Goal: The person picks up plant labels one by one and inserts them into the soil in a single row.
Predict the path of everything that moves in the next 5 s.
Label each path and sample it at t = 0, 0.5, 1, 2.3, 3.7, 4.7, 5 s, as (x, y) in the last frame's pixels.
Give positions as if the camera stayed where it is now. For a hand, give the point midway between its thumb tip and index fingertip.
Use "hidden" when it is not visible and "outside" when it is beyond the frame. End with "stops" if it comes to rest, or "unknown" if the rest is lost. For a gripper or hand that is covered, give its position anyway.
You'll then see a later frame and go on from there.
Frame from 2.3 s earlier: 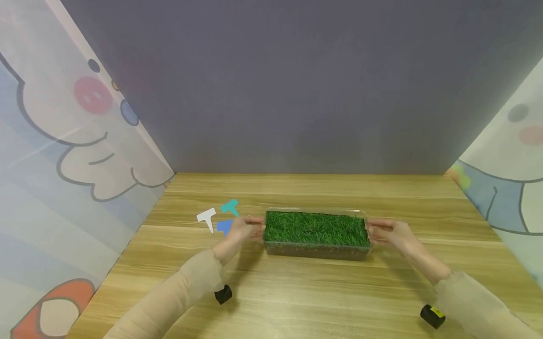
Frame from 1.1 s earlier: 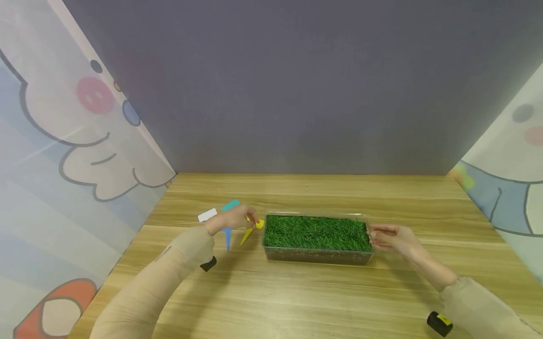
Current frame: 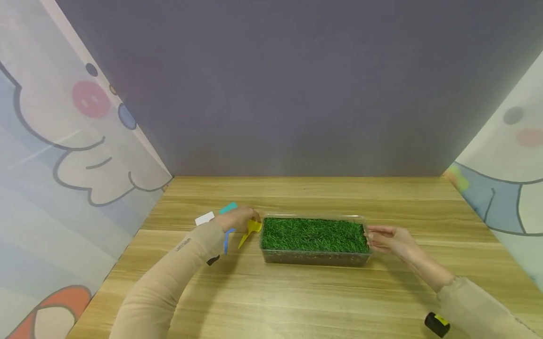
yellow T-shaped plant label: (252, 228) (253, 228) (253, 228) (248, 221) (253, 206) (299, 202) (312, 204)
left hand: (250, 231) (252, 233) (252, 232) (253, 219) (253, 204) (303, 201) (317, 203)

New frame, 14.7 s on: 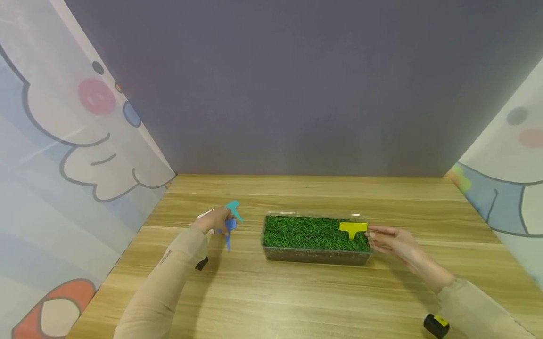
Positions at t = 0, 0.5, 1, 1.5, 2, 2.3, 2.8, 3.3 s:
blue T-shaped plant label: (228, 227) (229, 226) (228, 226) (231, 222) (234, 218) (237, 215) (244, 208) (260, 204)
left hand: (225, 234) (225, 232) (229, 221) (233, 218) (235, 213) (239, 209) (247, 204) (263, 200)

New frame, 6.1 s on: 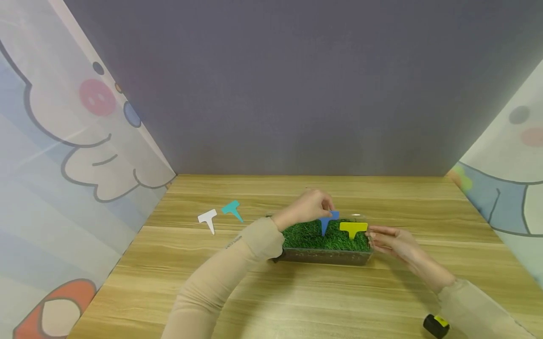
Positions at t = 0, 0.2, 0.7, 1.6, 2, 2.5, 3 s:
left hand: (335, 218) (336, 221) (335, 226) (335, 232) (335, 230) (333, 228) (320, 221)

